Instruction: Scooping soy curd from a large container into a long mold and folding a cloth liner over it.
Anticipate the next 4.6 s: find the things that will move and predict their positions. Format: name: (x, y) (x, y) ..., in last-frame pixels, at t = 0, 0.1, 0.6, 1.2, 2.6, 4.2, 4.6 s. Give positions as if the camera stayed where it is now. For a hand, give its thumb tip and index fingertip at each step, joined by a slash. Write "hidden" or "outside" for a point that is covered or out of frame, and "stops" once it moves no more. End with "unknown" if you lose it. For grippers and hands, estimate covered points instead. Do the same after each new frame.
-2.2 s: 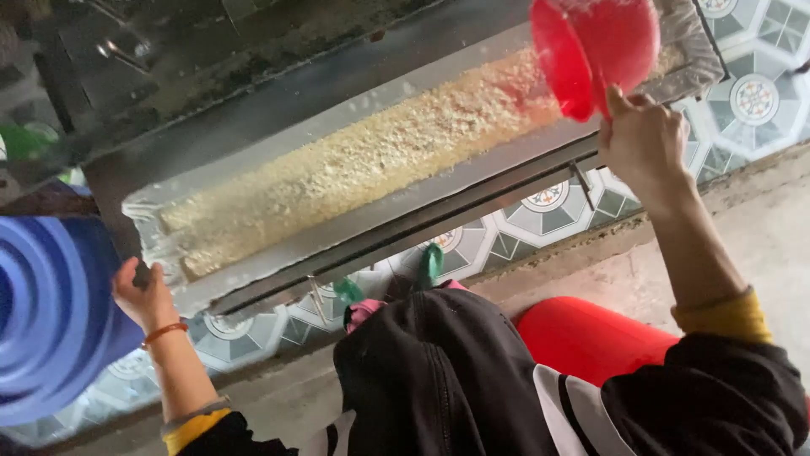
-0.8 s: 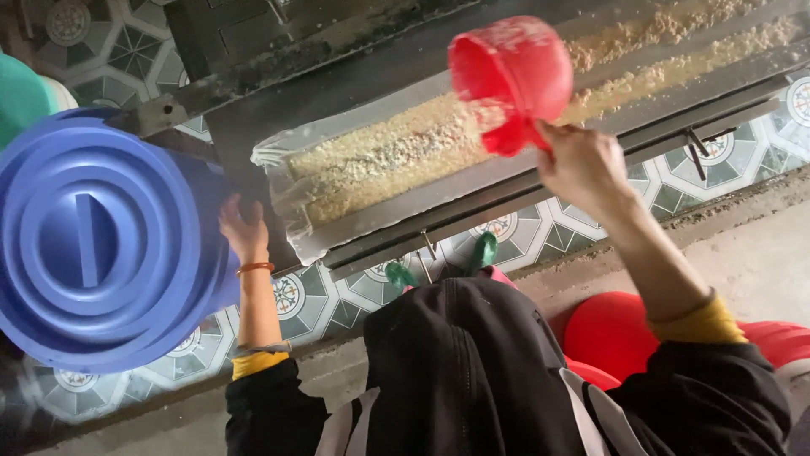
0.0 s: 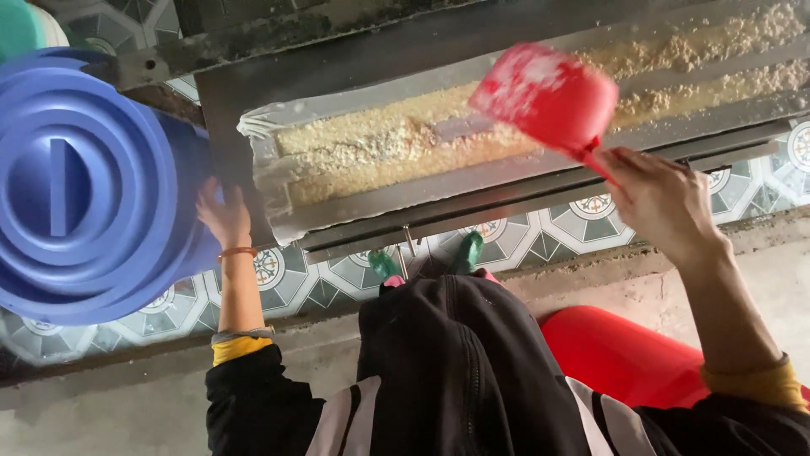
red plastic scoop: (547, 99) (578, 75) (454, 74) (377, 94) (254, 148) hidden outside
white cloth liner: (557, 146) (557, 146) (557, 146) (557, 146) (557, 146) (505, 146) (517, 145)
left hand: (234, 187)/(215, 177) (232, 186)/(215, 176) (240, 159)/(237, 152) (258, 164)/(256, 155) (225, 201)/(222, 189) (272, 159)/(275, 164) (275, 169)/(280, 171)
right hand: (607, 178)/(594, 159) (616, 164)/(608, 136) (472, 155)/(472, 130) (414, 178)/(409, 146) (345, 197)/(320, 183) unknown

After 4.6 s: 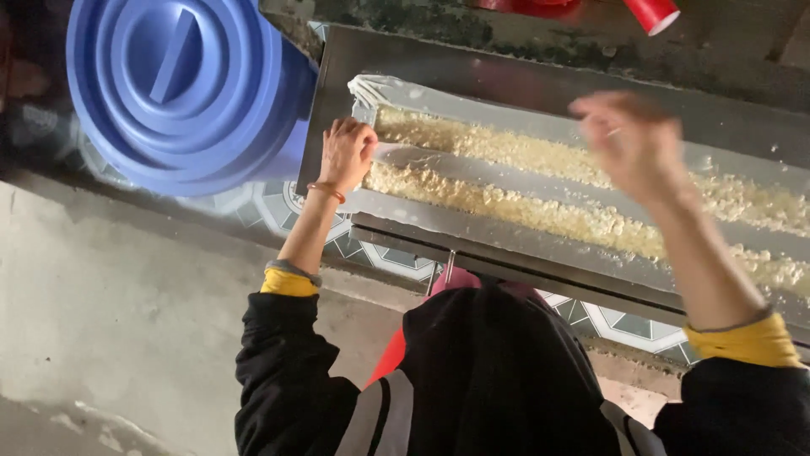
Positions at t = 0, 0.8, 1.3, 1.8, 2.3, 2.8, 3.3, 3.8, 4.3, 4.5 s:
white cloth liner: (607, 234) (618, 229) (648, 243) (638, 243) (642, 240) (626, 240) (614, 237) (622, 238) (613, 240) (613, 240)
left hand: (365, 143)/(369, 148) (361, 173)/(364, 170) (511, 212)/(510, 218) (484, 216)/(489, 224) (480, 211)/(485, 218) (482, 238)/(480, 246) (479, 244)/(482, 252) (567, 235)/(575, 239) (624, 250)/(630, 250) (659, 247)/(663, 246)
right hand: (590, 117)/(582, 105) (537, 216)/(540, 220) (638, 226)/(646, 199) outside outside outside outside outside outside outside

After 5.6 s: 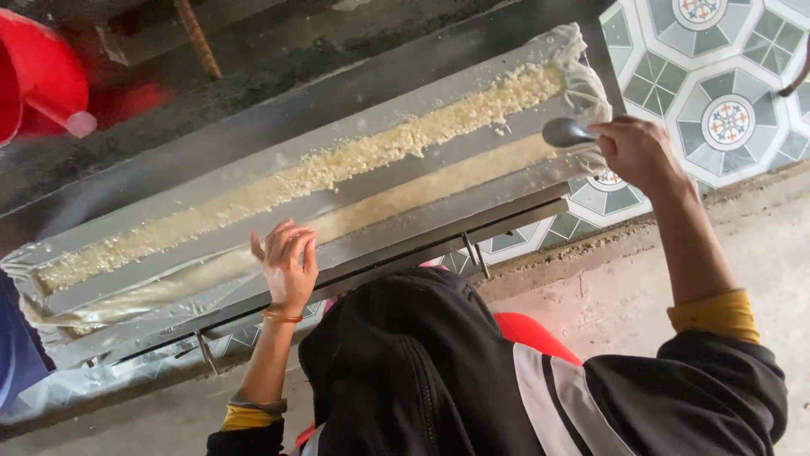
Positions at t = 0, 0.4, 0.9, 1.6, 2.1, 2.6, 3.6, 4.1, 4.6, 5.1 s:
metal spoon: (577, 133) (578, 147) (555, 150) (428, 106) (217, 87) (168, 121) stops
white cloth liner: (354, 219) (354, 219) (354, 219) (354, 219) (290, 236) (308, 233) (374, 223) stops
white cloth liner: (329, 162) (329, 162) (329, 162) (329, 162) (329, 162) (329, 162) (347, 161) (332, 168) (348, 163) (350, 155)
left hand: (311, 237)/(315, 238) (328, 231)/(331, 233) (305, 246)/(310, 249) (249, 285)/(250, 280) (76, 347)/(73, 334) (67, 317)/(68, 323) (72, 308)/(62, 315) outside (135, 233)/(127, 237) (154, 205)/(113, 186)
right hand: (606, 130)/(588, 130) (594, 147)/(591, 141) (579, 148)/(570, 144) (464, 110)/(446, 96) (242, 80)/(219, 73) (207, 169)/(203, 146) (163, 272)/(154, 271) (184, 217)/(194, 217) (225, 221)/(208, 195) (381, 128)/(372, 93)

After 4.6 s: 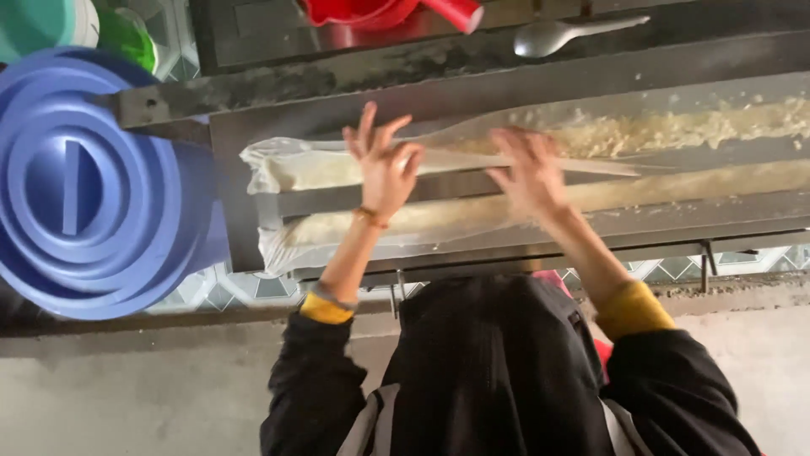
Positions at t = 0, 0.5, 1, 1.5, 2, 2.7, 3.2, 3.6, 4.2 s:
white cloth liner: (570, 203) (570, 203) (570, 203) (570, 203) (570, 203) (670, 194) (790, 163) stops
white cloth liner: (563, 142) (568, 134) (554, 142) (598, 140) (622, 133) (688, 121) (675, 118) (670, 118) (678, 119)
left hand: (422, 151)/(420, 153) (427, 130)/(400, 100) (671, 137)/(697, 110) (730, 105)/(725, 105) (683, 111)/(692, 77) (721, 133)/(722, 117) (687, 143)/(683, 127) (640, 151)/(632, 138) (732, 112)/(724, 101)
right hand: (487, 165)/(493, 132) (699, 108)/(714, 70) (737, 153)/(739, 154) outside outside outside outside outside outside

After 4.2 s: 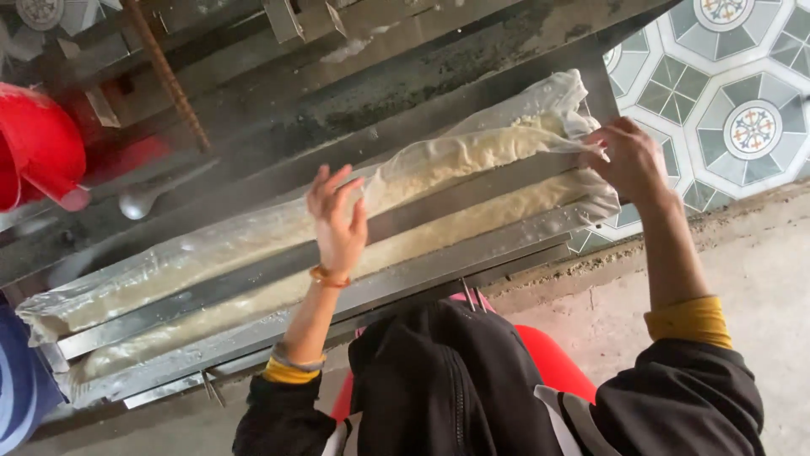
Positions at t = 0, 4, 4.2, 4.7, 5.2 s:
white cloth liner: (380, 260) (284, 316) (259, 340) (224, 364) (226, 372)
left hand: (360, 198)/(362, 183) (127, 394)/(142, 389) (118, 403)/(126, 405) (44, 396)/(36, 402) (43, 398)/(45, 402)

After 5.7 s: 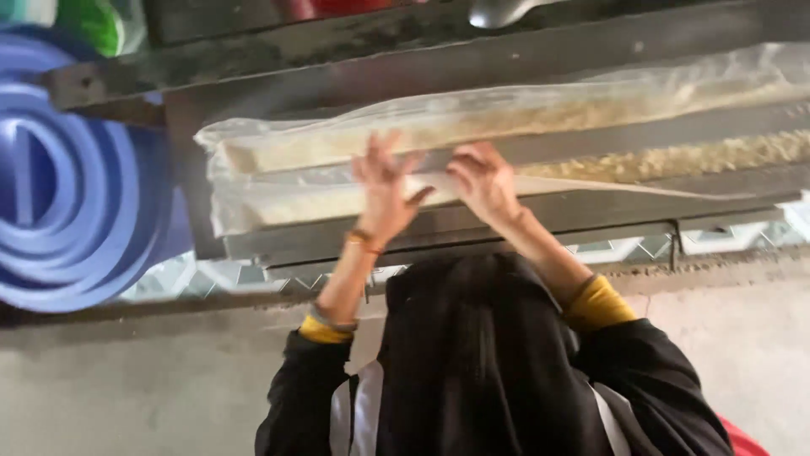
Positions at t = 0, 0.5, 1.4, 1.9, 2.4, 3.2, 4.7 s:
white cloth liner: (519, 186) (554, 179) (560, 175) (552, 211) (496, 197) (413, 203) (413, 203)
white cloth liner: (513, 117) (513, 117) (513, 117) (513, 117) (513, 117) (513, 117) (470, 105)
left hand: (421, 176)/(406, 154) (428, 167)/(428, 171) (412, 159)/(412, 160) (438, 247)/(436, 247) (247, 237)/(238, 219) (215, 271)/(206, 258) (197, 237)/(178, 225)
right hand: (453, 169)/(452, 168) (643, 168)/(634, 165) outside outside (660, 173)/(651, 166) (348, 215)/(346, 212) (266, 165)/(254, 164)

